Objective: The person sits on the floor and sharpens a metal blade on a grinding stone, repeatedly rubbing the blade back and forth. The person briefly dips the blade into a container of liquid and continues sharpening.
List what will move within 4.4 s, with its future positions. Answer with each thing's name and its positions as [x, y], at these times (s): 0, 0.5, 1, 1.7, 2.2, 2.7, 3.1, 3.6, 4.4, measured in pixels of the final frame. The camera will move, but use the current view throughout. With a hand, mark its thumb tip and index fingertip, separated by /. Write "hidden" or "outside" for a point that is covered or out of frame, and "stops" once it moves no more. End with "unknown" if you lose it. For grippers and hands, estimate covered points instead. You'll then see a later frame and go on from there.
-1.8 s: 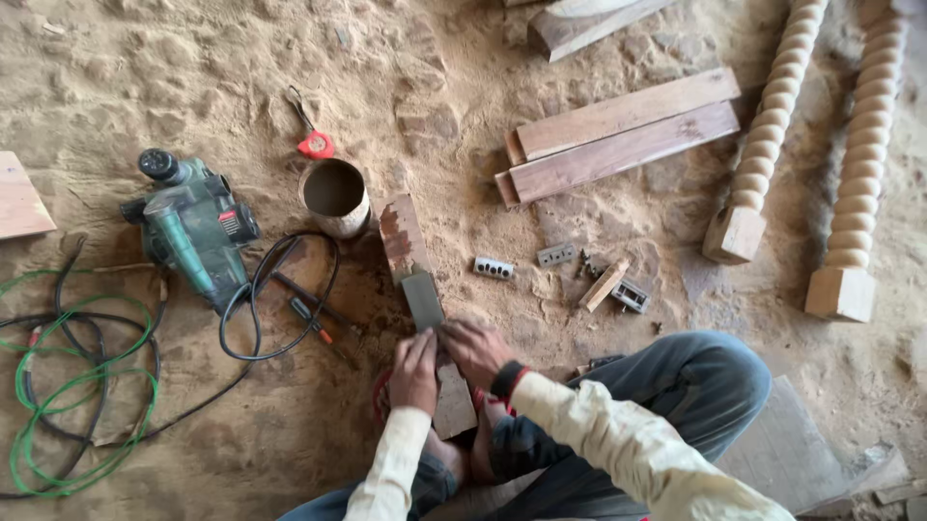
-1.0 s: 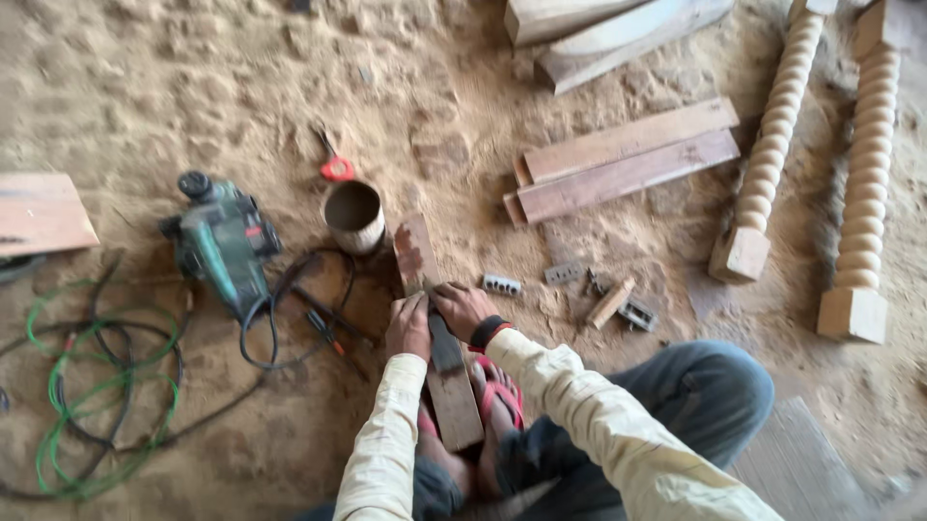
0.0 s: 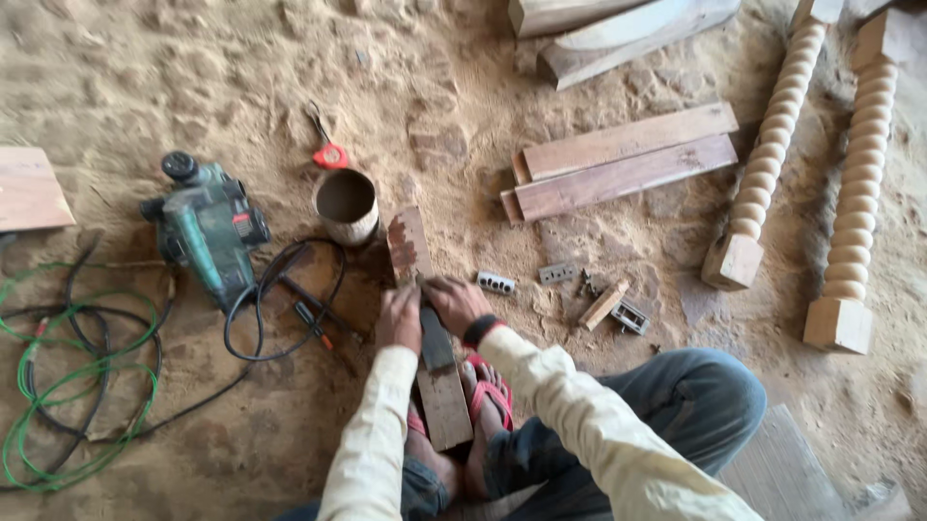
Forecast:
small metal planer blade: [422, 285] [422, 295] [423, 291] [438, 344] [436, 343] [428, 344] [422, 309] [415, 306] [410, 307]
left hand: [409, 300]/[412, 282] [407, 310]/[414, 293] [409, 308]/[416, 288] [421, 363]/[435, 334] [424, 356]/[429, 334] [418, 355]/[423, 334] [413, 334]/[418, 315] [406, 313]/[410, 302] [402, 329]/[403, 316]
right hand: [432, 296]/[423, 280] [432, 307]/[423, 293] [435, 302]/[426, 287] [452, 352]/[441, 338] [446, 346]/[434, 333] [440, 348]/[426, 336] [437, 333]/[427, 314] [427, 321]/[418, 309] [431, 346]/[420, 317]

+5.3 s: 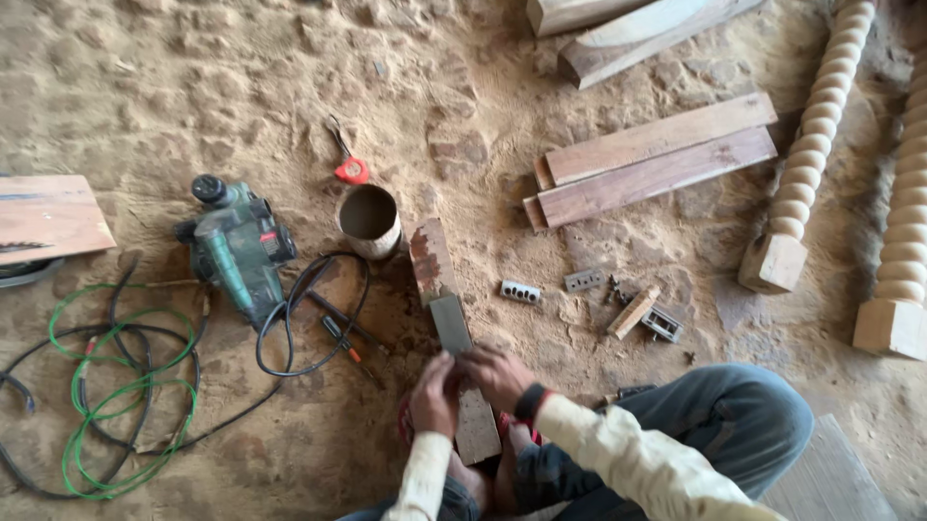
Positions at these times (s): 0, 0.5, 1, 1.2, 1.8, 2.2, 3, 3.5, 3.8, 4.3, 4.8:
small metal planer blade: [456, 356] [457, 352] [454, 350] [444, 303] [445, 310] [444, 301] [461, 346] [461, 364] [450, 324] [453, 334] [458, 332]
left hand: [451, 371]/[450, 352] [443, 369]/[450, 348] [440, 372]/[450, 348] [438, 320]/[440, 302] [432, 335]/[435, 318] [427, 323]/[440, 302] [443, 368]/[455, 346] [480, 360]/[493, 349] [442, 334]/[448, 318] [445, 342]/[450, 330] [441, 350]/[449, 327]
right hand: [468, 375]/[455, 360] [468, 363]/[454, 355] [465, 364]/[455, 352] [459, 311]/[446, 303] [462, 325]/[451, 312] [459, 310]/[446, 300] [481, 369]/[467, 349] [476, 378]/[468, 368] [462, 347]/[455, 330] [460, 342]/[452, 333] [471, 351]/[459, 332]

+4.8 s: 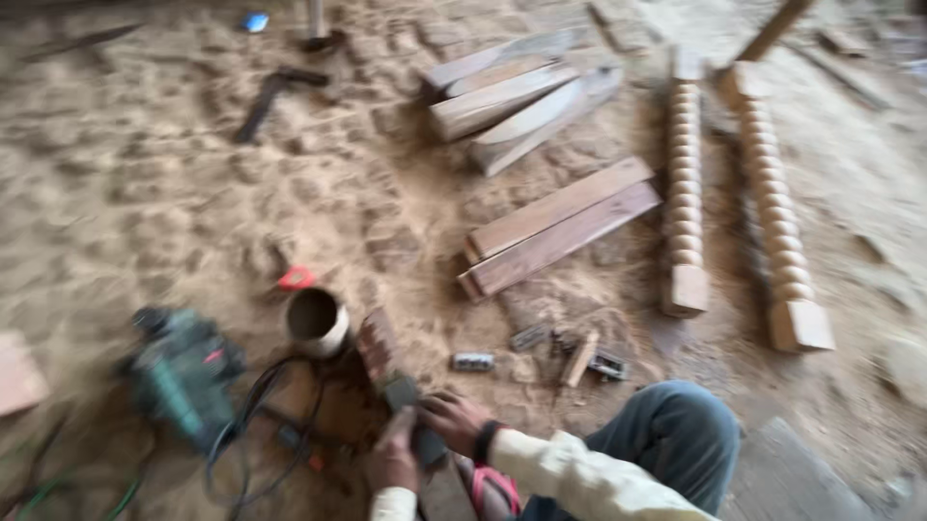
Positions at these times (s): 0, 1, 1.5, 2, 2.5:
small metal planer blade: [417, 407] [416, 377] [410, 380] [396, 380] [401, 387]
left hand: [404, 429]/[408, 403] [408, 391]/[411, 379] [403, 392]/[406, 381] [397, 405]/[394, 384] [394, 402]/[393, 379]
right hand: [433, 423]/[418, 406] [432, 385]/[418, 375] [429, 395]/[415, 386] [415, 390]/[400, 381] [417, 395]/[403, 389]

